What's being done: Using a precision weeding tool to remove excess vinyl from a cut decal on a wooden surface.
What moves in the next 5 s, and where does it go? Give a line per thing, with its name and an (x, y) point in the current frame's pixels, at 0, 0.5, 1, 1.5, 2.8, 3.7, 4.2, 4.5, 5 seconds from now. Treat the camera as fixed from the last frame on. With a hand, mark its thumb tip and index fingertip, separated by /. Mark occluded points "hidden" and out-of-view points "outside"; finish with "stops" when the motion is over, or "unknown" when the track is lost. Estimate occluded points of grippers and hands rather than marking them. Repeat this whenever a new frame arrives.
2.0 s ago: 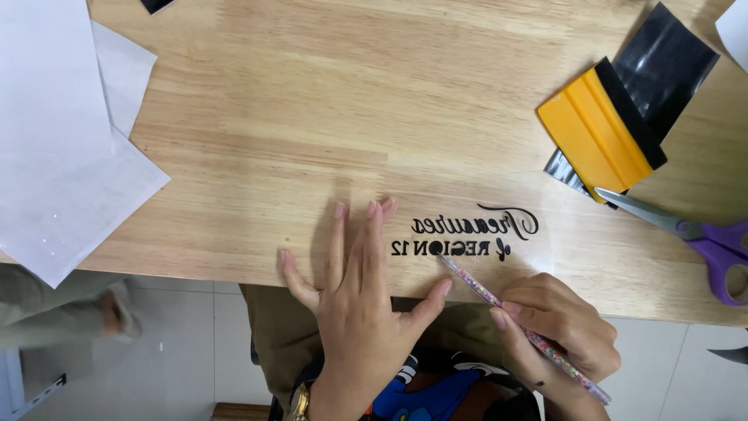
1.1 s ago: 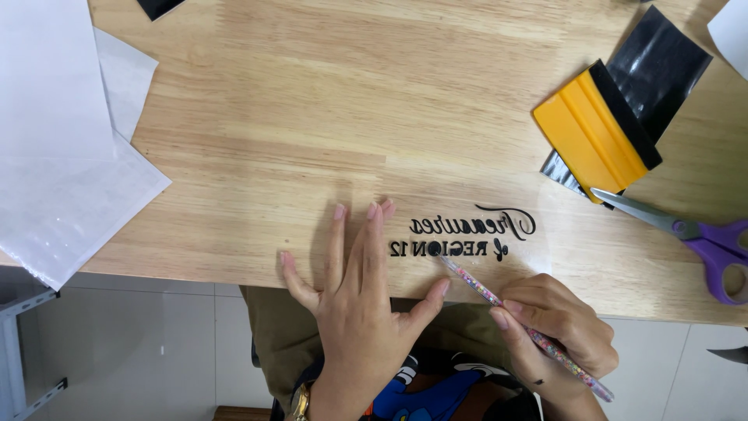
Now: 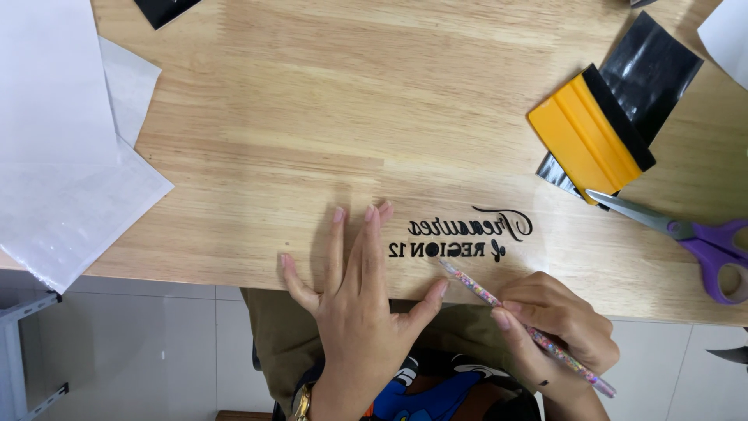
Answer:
glittery weeding pen: (527, 327) (524, 329) (521, 328) (525, 328) (521, 327) (523, 325) (525, 325) (533, 320) (562, 312)
clear sheet with black lettering decal: (458, 235) (458, 235) (458, 235) (458, 235) (458, 235) (458, 235) (461, 238) (462, 240) (498, 232)
left hand: (449, 278)/(377, 214) (450, 278)/(372, 214) (454, 278)/(374, 213) (452, 277)/(429, 230) (451, 274)/(435, 249) (450, 272)/(438, 259) (447, 276)/(442, 253) (450, 281)/(417, 245) (427, 368)/(418, 332)
right hand: (494, 312)/(509, 316) (489, 309)/(504, 315) (488, 307)/(506, 316) (495, 308)/(509, 316) (491, 306)/(506, 315) (492, 308)/(509, 313) (495, 309)/(515, 315) (508, 312)/(527, 310) (545, 298)/(557, 297)

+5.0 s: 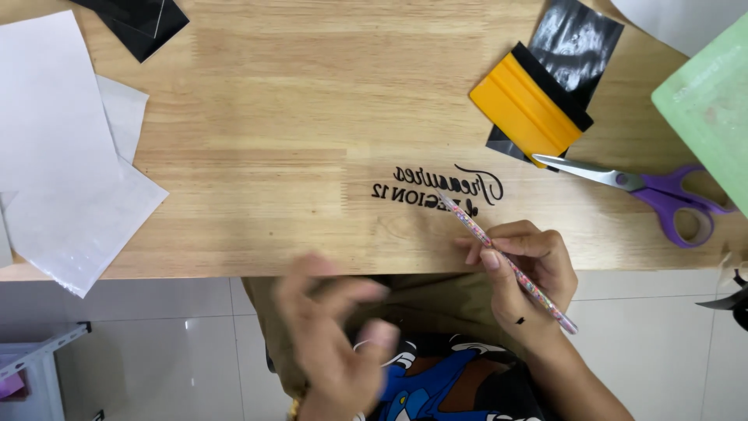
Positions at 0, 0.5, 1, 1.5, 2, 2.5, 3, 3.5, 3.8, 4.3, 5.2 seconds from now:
glittery weeding pen: (507, 263) (509, 265) (509, 263) (514, 263) (656, 238) (520, 296) (507, 290) (501, 285) (502, 285) (511, 284) (512, 286)
left hand: (382, 318)/(375, 291) (515, 361)/(523, 336) (499, 338)/(524, 322) (446, 301)/(454, 266) (396, 270)/(386, 243) (411, 279)/(403, 264) (435, 264)/(439, 255) (432, 263)/(439, 254) (434, 267)/(439, 255) stops
right hand: (491, 252)/(502, 250) (489, 254)/(499, 253) (487, 250)/(499, 253) (496, 252)/(504, 253) (674, 245)/(662, 241) (486, 279)/(495, 278) (474, 271)/(488, 273) (473, 274)/(489, 275) (474, 272)/(490, 274) (480, 269)/(492, 268) (481, 269)/(491, 269)

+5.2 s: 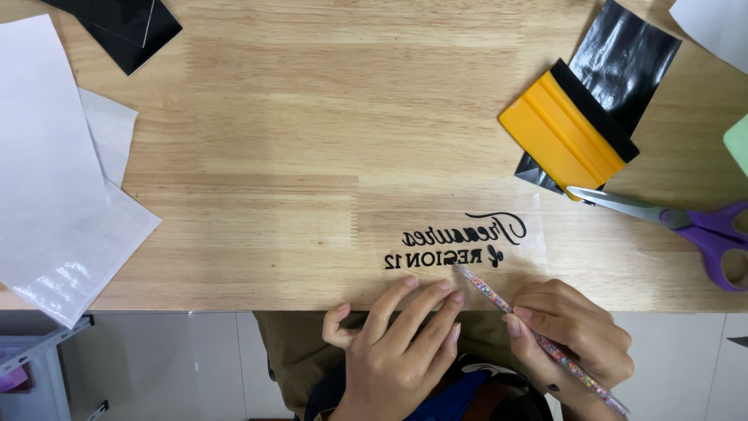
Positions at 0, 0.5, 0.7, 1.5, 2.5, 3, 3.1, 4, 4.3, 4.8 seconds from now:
glittery weeding pen: (542, 341) (544, 340) (544, 339) (544, 338) (556, 338) (557, 320) stops
clear sheet with black lettering decal: (453, 246) (454, 247) (456, 247) (457, 245) (455, 246) (459, 230) stops
left hand: (455, 318)/(460, 299) (447, 310)/(449, 293) (453, 284)/(456, 291) (444, 257)/(459, 269) (452, 272)/(454, 250) outside/(524, 417) outside/(591, 404) outside/(556, 413) (524, 406)/(524, 414) (516, 409)/(526, 398)
right hand: (506, 318)/(518, 319) (506, 316)/(518, 316) (506, 317)/(520, 318) (505, 316)/(516, 315) (513, 315)/(527, 315) (526, 303)/(536, 300) stops

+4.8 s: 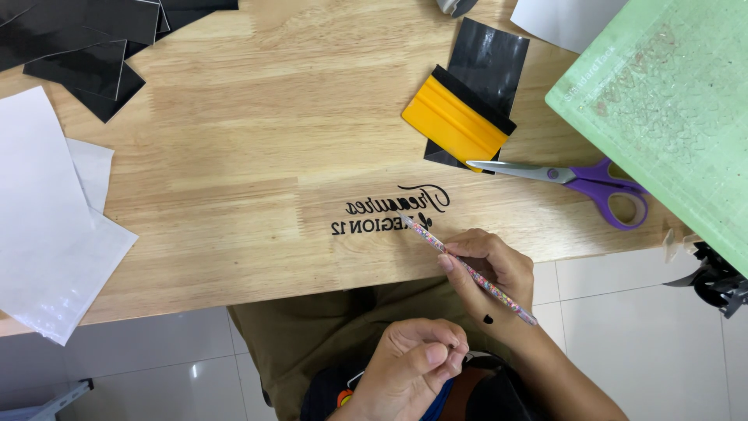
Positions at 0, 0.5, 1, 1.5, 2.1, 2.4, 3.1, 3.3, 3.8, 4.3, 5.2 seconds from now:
left hand: (443, 352)/(453, 343) (437, 367)/(442, 359) (447, 379)/(440, 355) (466, 336)/(473, 331) (452, 325)/(472, 331) (464, 328)/(471, 325) (466, 335)/(471, 334) (470, 341)/(471, 333) (483, 366)/(474, 338) (477, 339)/(484, 334) (484, 356)/(478, 343)

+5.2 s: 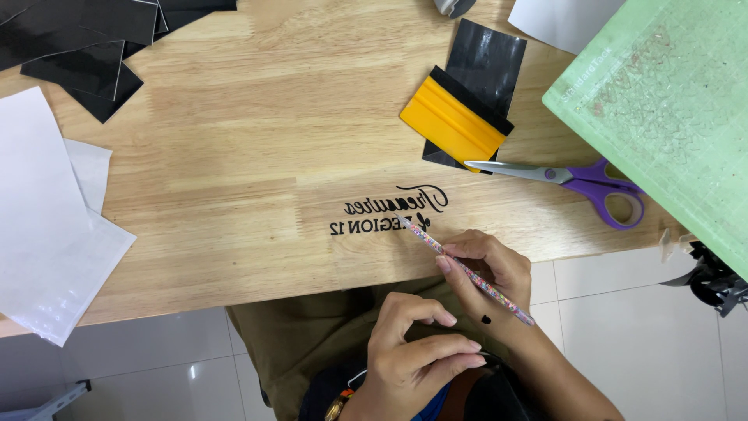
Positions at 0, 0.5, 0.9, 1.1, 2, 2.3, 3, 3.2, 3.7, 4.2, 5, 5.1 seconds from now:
glittery weeding pen: (467, 270) (468, 270) (467, 272) (466, 272) (462, 272) (462, 273) (509, 254) (541, 249) (457, 274) (442, 272) (437, 266) (436, 266)
left hand: (482, 354)/(476, 341) (482, 336)/(482, 331) (471, 322)/(471, 321) (472, 323)/(473, 322) (473, 316)/(465, 323) (480, 311)/(462, 322) (392, 259)/(382, 255) (377, 258)/(374, 259) (377, 256)/(374, 264) (376, 232)/(355, 212) stops
right hand: (439, 260)/(448, 254) (440, 259)/(447, 254) (437, 259)/(445, 254) (436, 259)/(445, 253) (432, 257)/(442, 255) (433, 259)/(444, 256) (495, 248)/(496, 249) (532, 244)/(538, 242) (429, 263)/(445, 264) (424, 270)/(437, 265) stops

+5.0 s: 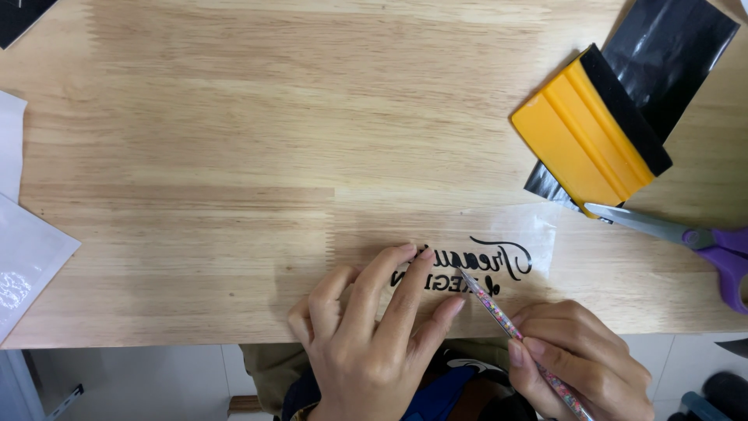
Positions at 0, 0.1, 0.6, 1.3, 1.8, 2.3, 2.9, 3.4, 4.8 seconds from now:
glittery weeding pen: (532, 352) (531, 352) (532, 350) (532, 351) (533, 351) (534, 351) (533, 351) (540, 355) (545, 362)
left hand: (461, 294)/(430, 256) (461, 295)/(430, 257) (461, 292)/(431, 255) (463, 293)/(431, 257) (462, 294)/(429, 257) (464, 294)/(431, 257) (463, 293)/(431, 258) (463, 289)/(464, 266) (462, 299)/(460, 268)

